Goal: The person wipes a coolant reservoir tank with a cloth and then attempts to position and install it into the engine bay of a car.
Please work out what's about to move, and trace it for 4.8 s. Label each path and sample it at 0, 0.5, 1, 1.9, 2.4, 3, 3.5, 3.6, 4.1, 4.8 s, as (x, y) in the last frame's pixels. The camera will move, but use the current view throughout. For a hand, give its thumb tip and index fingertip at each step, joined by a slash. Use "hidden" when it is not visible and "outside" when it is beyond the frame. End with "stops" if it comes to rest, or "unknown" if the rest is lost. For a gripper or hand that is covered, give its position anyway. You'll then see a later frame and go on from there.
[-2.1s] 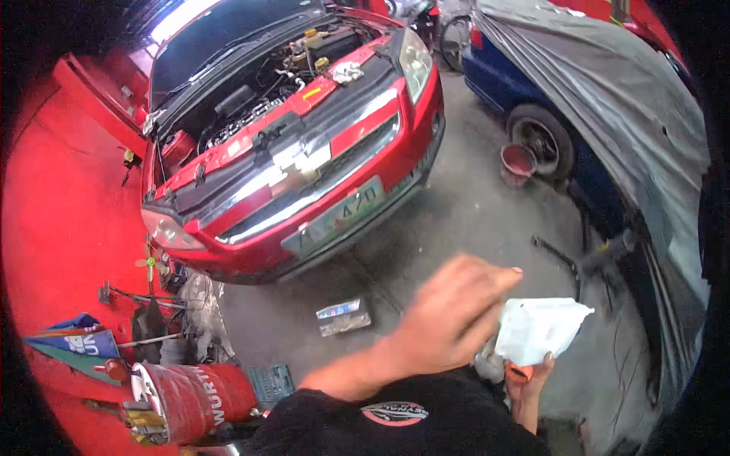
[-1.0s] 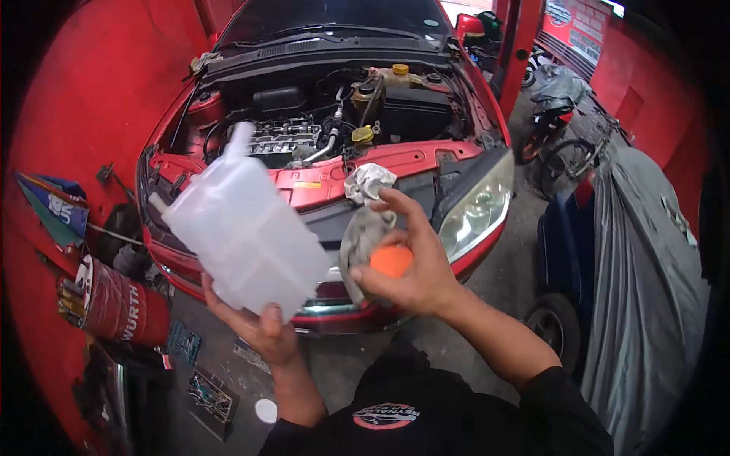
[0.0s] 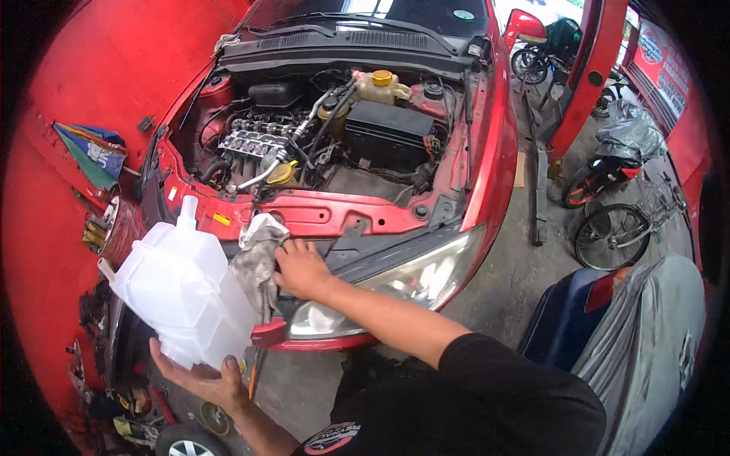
white plastic coolant reservoir tank: (182, 291) (312, 235) (359, 169) (356, 201) (402, 233) (418, 228) hidden hidden hidden (360, 151)
orange reservoir cap: (275, 275) (286, 271) (298, 267) stops
left hand: (224, 354)/(151, 341) (314, 295)/(286, 246) (359, 215)/(339, 157) (302, 210)/(305, 200) (346, 294)/(328, 233) (379, 249)/(374, 235) unknown
right hand: (279, 273)/(283, 255) (379, 222)/(352, 172) (390, 164)/(378, 139) (405, 204)/(410, 182) (475, 261)/(453, 212) (473, 269)/(466, 225) (520, 234)/(478, 188) (521, 213)/(485, 178) (496, 170)/(481, 159) (498, 133)/(492, 125)

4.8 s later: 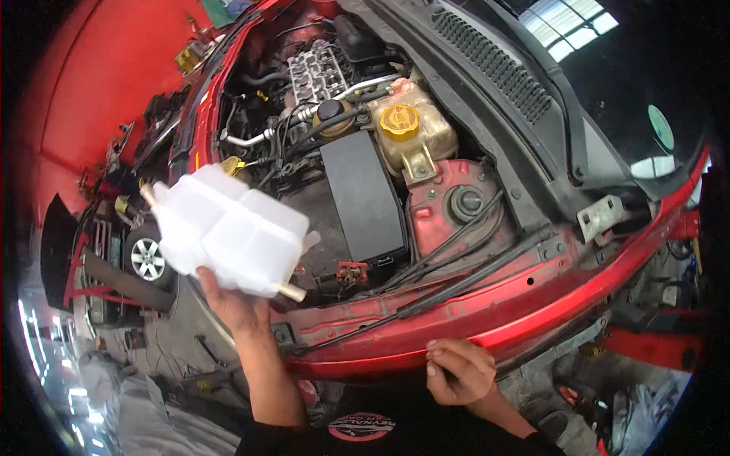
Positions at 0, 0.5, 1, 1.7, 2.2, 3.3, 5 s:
white plastic coolant reservoir tank: (228, 231) (281, 192) (324, 184) (292, 225) (299, 212) (216, 307) (190, 208)
left hand: (197, 265)/(216, 236) (282, 208)/(257, 192) (314, 204)/(299, 187) (262, 251)/(265, 221) (281, 237)/(264, 217) (152, 318)/(188, 280) (167, 213)/(181, 202)
right hand: (430, 364)/(434, 352) (442, 350)/(459, 310) (361, 237)/(395, 166) (326, 280)/(347, 219) (333, 264)/(356, 206) (217, 303)/(244, 264) unknown

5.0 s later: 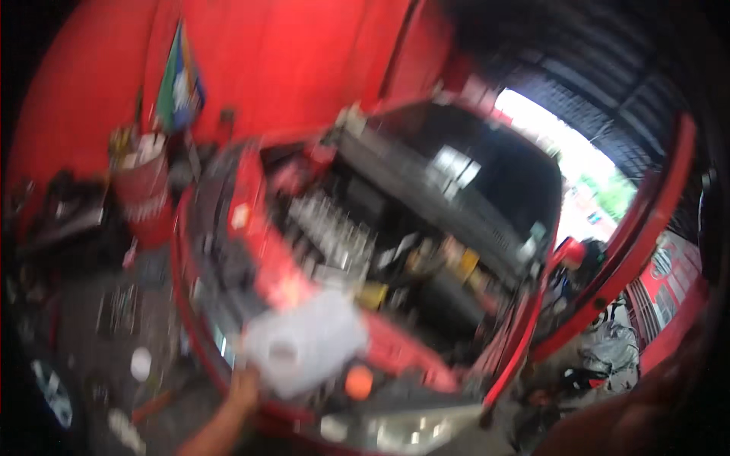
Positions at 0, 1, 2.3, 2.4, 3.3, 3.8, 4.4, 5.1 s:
white plastic coolant reservoir tank: (306, 342) (317, 333) (400, 341) (400, 340) (412, 346) (414, 340) (415, 333) (375, 315)
left hand: (250, 354)/(254, 341) (263, 322)/(280, 325) (267, 356)/(294, 341) (268, 356)/(294, 343) (273, 352)/(292, 343) (274, 352)/(292, 343) (274, 356)/(294, 346) (355, 278)/(375, 281)

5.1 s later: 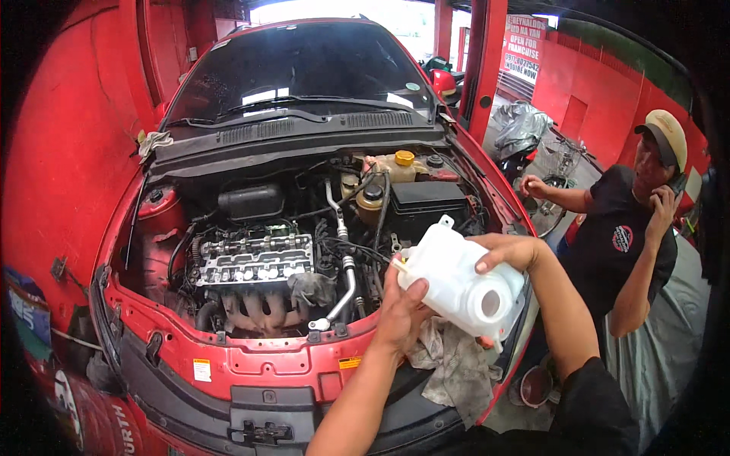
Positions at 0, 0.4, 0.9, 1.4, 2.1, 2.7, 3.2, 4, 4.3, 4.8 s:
white plastic coolant reservoir tank: (462, 283) (447, 240) (417, 220) (411, 211) (421, 200) (467, 215) (459, 214) (462, 205) (468, 196) (447, 205)
left hand: (422, 280)/(403, 257) (389, 244)/(405, 233) (374, 212)/(384, 220) (353, 214)/(358, 215) (374, 230)/(372, 220) (420, 238)/(416, 230) (410, 232)/(410, 226) (411, 219)/(409, 213) (414, 213)/(412, 205) (393, 220)/(399, 220)
right hand: (476, 272)/(451, 256) (499, 201)/(472, 210) (473, 198)/(441, 199) (457, 197)/(430, 202) (473, 185)/(438, 194) (509, 214)/(489, 205) (503, 215)/(485, 206) (507, 210)/(485, 206) (508, 207)/(494, 201) (497, 210)/(477, 203)

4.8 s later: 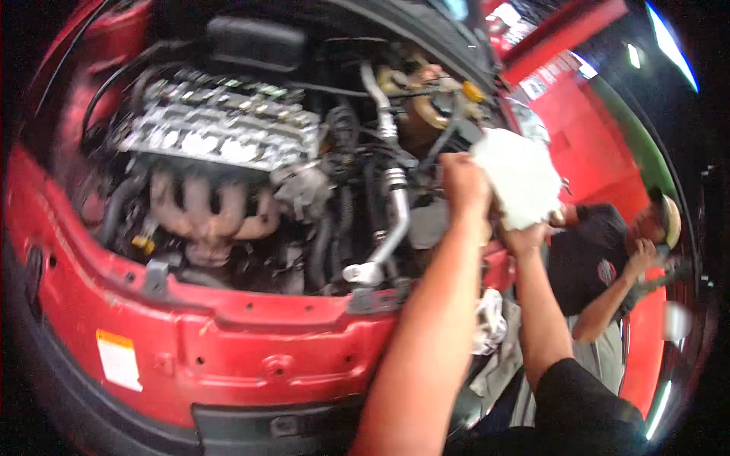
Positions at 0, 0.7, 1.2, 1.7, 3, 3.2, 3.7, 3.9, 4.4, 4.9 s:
white plastic coolant reservoir tank: (517, 177) (497, 191) (493, 190) (477, 182) (482, 176) (492, 175) (475, 400) outside outside hidden
left hand: (469, 161)/(470, 163) (446, 158)/(450, 163) (439, 148)/(459, 158) (436, 152)/(448, 156) (441, 146)/(446, 143) (460, 156)/(450, 134) outside/(367, 435) outside unknown
right hand: (546, 207)/(529, 190) (538, 208)/(519, 187) (540, 209)/(517, 188) (523, 201)/(497, 185) (520, 196)/(503, 185) (530, 201)/(515, 185) (543, 319)/(512, 295) (503, 444)/(467, 440) outside (380, 443)/(382, 438)

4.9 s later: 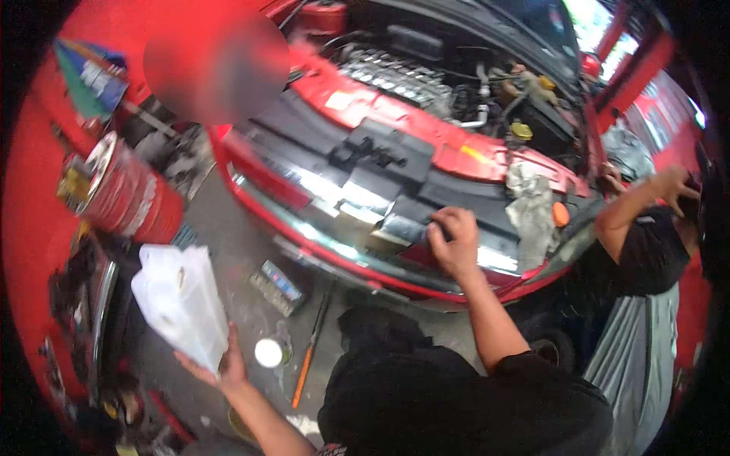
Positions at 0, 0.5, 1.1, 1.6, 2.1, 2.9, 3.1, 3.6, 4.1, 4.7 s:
white plastic coolant reservoir tank: (182, 303) (130, 232) (185, 95) (263, 18) (412, 41) (434, 63) (435, 62) (433, 64) (435, 77) (432, 66)
left hand: (176, 350)/(183, 317) (119, 274)/(137, 252) (157, 126)/(179, 114) (227, 26)/(252, 21) (384, 25)/(396, 39) (401, 49)/(410, 62) (401, 57)/(412, 59) (400, 71)/(407, 69) stops
right hand: (434, 228)/(437, 219) (461, 226)/(463, 219) (335, 56)/(347, 57) (337, 34)/(342, 38) (455, 55)/(443, 61) (468, 67)/(463, 71) (473, 68)/(466, 70) (468, 58)/(462, 60) unknown

